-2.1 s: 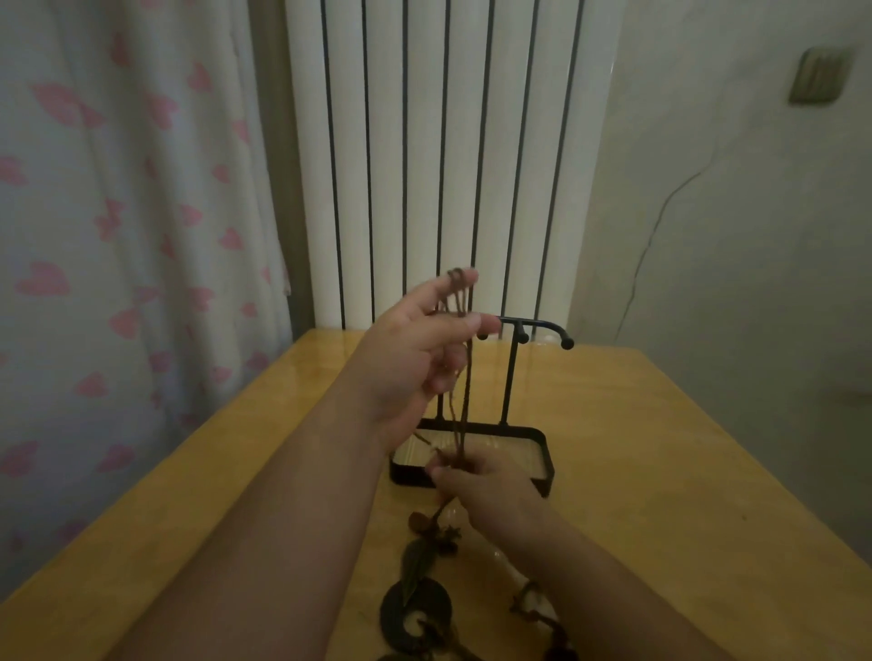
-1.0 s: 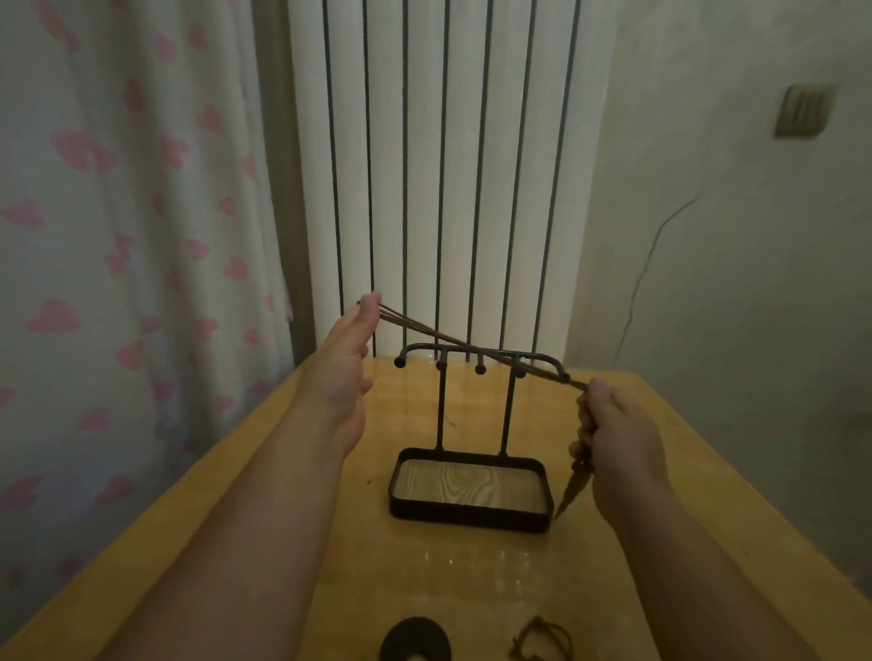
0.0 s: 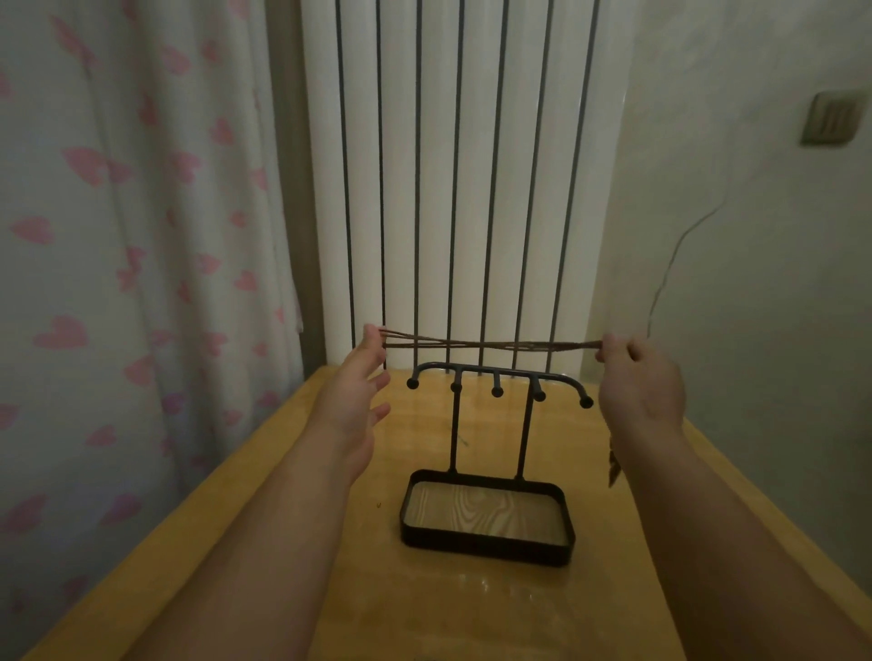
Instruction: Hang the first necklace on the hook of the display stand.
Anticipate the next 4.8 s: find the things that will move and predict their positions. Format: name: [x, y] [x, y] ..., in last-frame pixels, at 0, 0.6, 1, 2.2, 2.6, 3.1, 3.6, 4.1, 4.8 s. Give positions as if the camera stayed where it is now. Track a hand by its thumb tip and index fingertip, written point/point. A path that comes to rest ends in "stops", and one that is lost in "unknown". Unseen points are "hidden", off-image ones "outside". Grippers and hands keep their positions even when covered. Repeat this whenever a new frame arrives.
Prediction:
brown cord necklace with leaf pendant: [525, 346] [529, 382] [528, 385] [527, 383] [531, 379] [532, 375] [571, 387] [593, 388] [595, 362]
left hand: [374, 325]/[381, 332] [396, 357]/[406, 371] [399, 362]/[405, 373] [415, 379]/[419, 385] [401, 380]/[404, 376] [414, 383]/[420, 389] [560, 376]/[566, 366] [593, 378]/[573, 355] [584, 360]/[595, 332]
right hand: [621, 328]/[596, 343] [584, 410]/[562, 415] [548, 417]/[545, 431] [579, 391]/[572, 382] [584, 389]/[582, 384] [577, 387]/[572, 383] [570, 392]/[561, 381] [559, 403]/[554, 386] [585, 401]/[572, 390]

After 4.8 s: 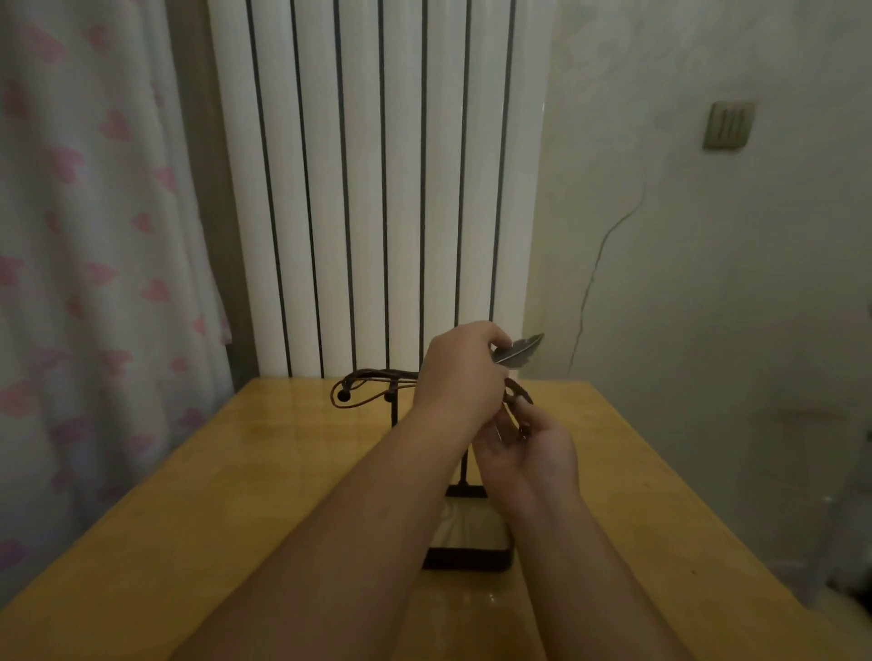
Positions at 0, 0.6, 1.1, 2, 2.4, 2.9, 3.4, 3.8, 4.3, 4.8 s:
brown cord necklace with leaf pendant: [512, 363] [561, 384] [523, 394] [511, 389] [514, 392] [523, 409] [519, 397] [486, 380] [479, 386] [478, 388]
left hand: [500, 361]/[510, 332] [545, 380]/[555, 350] [497, 351]/[520, 316] [420, 384]/[430, 331] [469, 382]/[486, 330] [517, 372]/[520, 369] [489, 365]/[471, 365] [397, 352]/[388, 357] [351, 366]/[359, 363] [332, 398]/[339, 377]
right hand: [504, 402]/[493, 391] [590, 378]/[560, 378] [551, 405]/[544, 402] [517, 418]/[524, 410] [516, 415]/[528, 404] [521, 414]/[532, 403] [528, 408]/[545, 403] [533, 410]/[552, 398] [527, 416]/[548, 405] [524, 418]/[545, 408]

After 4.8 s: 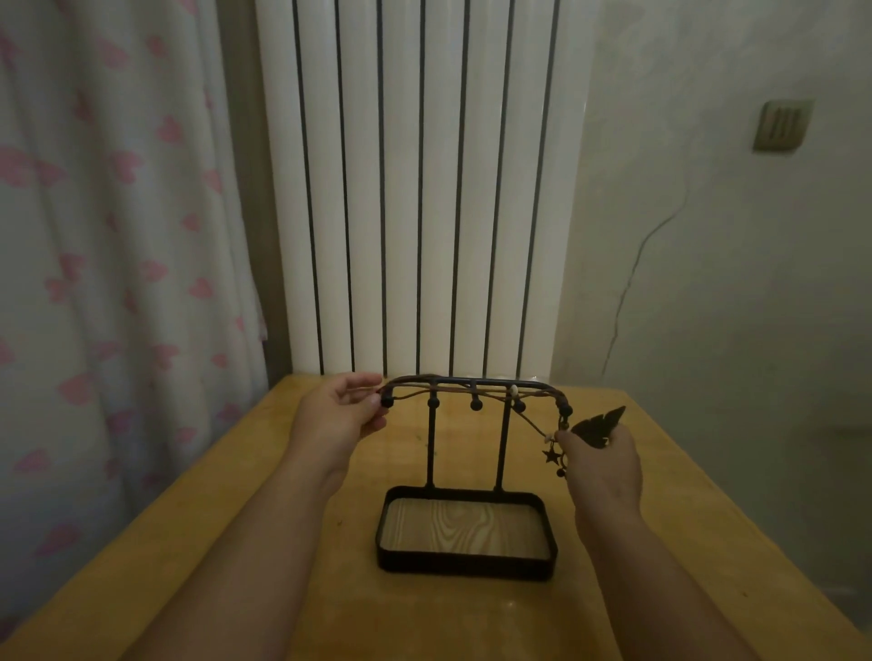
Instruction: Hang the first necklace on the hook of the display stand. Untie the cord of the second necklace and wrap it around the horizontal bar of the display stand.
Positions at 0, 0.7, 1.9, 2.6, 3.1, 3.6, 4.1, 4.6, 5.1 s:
left hand: [373, 399]/[380, 378] [387, 412]/[390, 394] [370, 442]/[376, 429] [412, 490]/[416, 495] [440, 566]/[440, 569] outside outside outside [467, 578]/[478, 583]
right hand: [565, 426]/[586, 416] [558, 429]/[581, 420] [560, 485]/[546, 488] [583, 509]/[555, 520] [476, 552]/[473, 571] outside outside/[482, 659] [499, 572]/[493, 567] [482, 556]/[478, 544]

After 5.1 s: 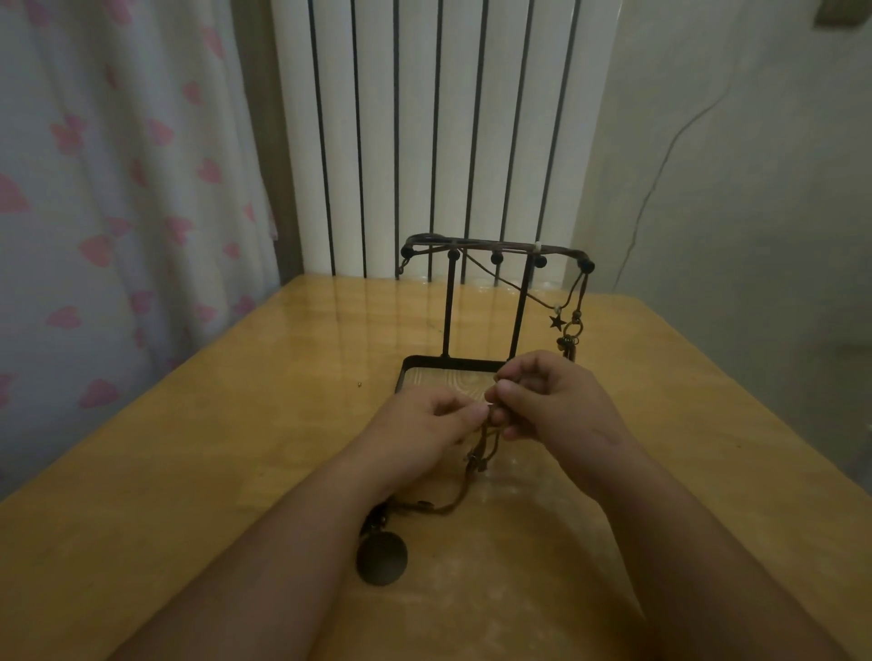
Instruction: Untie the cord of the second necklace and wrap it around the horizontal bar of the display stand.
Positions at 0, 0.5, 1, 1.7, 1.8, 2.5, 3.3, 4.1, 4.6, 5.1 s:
brown cord necklace with ring and disc pendants: [439, 508] [429, 468] [400, 474] [440, 481] [440, 446] [448, 455] [440, 449] stops
left hand: [487, 404]/[496, 410] [450, 378]/[468, 371] [456, 387]/[463, 390] [443, 432]/[462, 401] [447, 416]/[465, 383] [477, 407]/[483, 386] [464, 393]/[466, 376] [476, 385]/[482, 389] [470, 390]/[482, 382] [472, 394]/[480, 395]
right hand: [501, 388]/[497, 378] [517, 372]/[511, 382] [514, 412]/[496, 394] [524, 375]/[500, 378] [516, 375]/[494, 380] [525, 385]/[521, 348] [469, 385]/[469, 373] [474, 392]/[477, 394] [484, 395]/[477, 391] [486, 399]/[480, 400]

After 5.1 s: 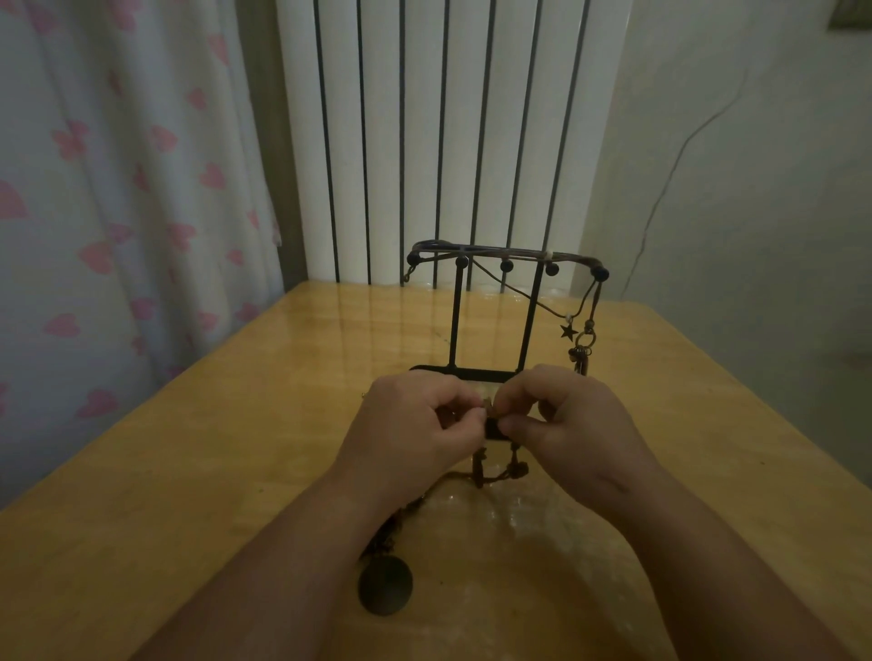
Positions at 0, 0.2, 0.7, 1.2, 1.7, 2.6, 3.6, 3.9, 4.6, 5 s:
left hand: [482, 409]/[491, 410] [475, 410]/[485, 415] [480, 403]/[487, 410] [482, 415]/[487, 420] [469, 391]/[483, 396] [477, 398]/[484, 403] [469, 407]/[470, 419] [467, 416]/[473, 428] [472, 417]/[480, 433] [465, 398]/[471, 417]
right hand: [497, 414]/[491, 416] [488, 420]/[485, 420] [484, 408]/[481, 404] [486, 421]/[482, 425] [493, 394]/[483, 398] [482, 404]/[473, 409] [479, 417]/[474, 417] [468, 426]/[469, 424] [473, 420]/[476, 429] [474, 400]/[468, 413]

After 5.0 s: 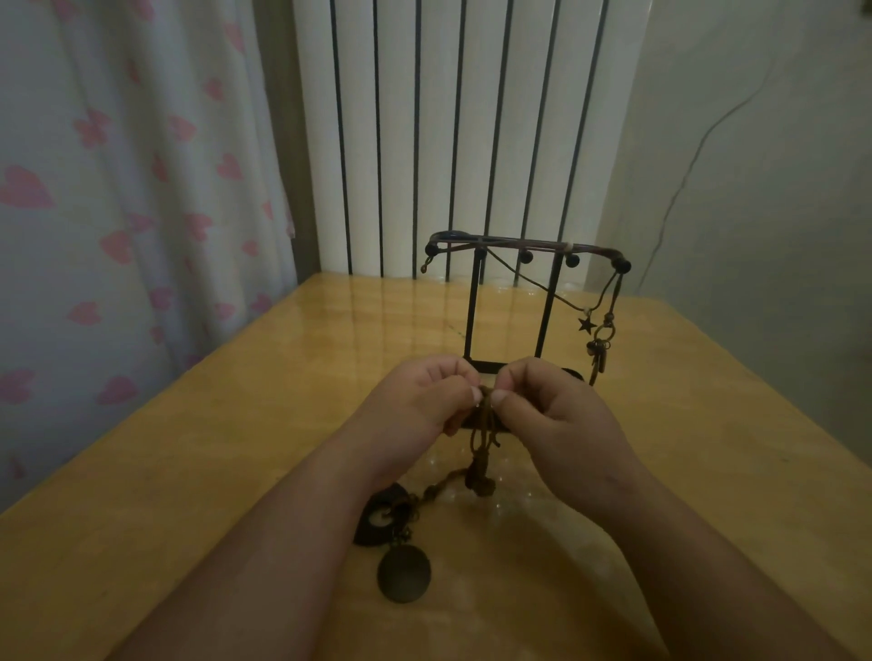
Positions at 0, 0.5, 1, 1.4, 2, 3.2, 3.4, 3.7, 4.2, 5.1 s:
left hand: [484, 389]/[491, 407] [489, 397]/[492, 411] [491, 388]/[501, 403] [493, 390]/[497, 398] [486, 386]/[494, 402] [481, 383]/[488, 404] [479, 391]/[486, 410] [466, 378]/[472, 402] [481, 392]/[484, 413] [460, 376]/[466, 403]
right hand: [493, 391]/[487, 404] [493, 413]/[492, 409] [501, 390]/[495, 402] [496, 400]/[495, 402] [501, 398]/[499, 406] [511, 378]/[498, 395] [505, 403]/[507, 377] [532, 387]/[521, 392] [507, 394]/[494, 388] [548, 383]/[535, 383]

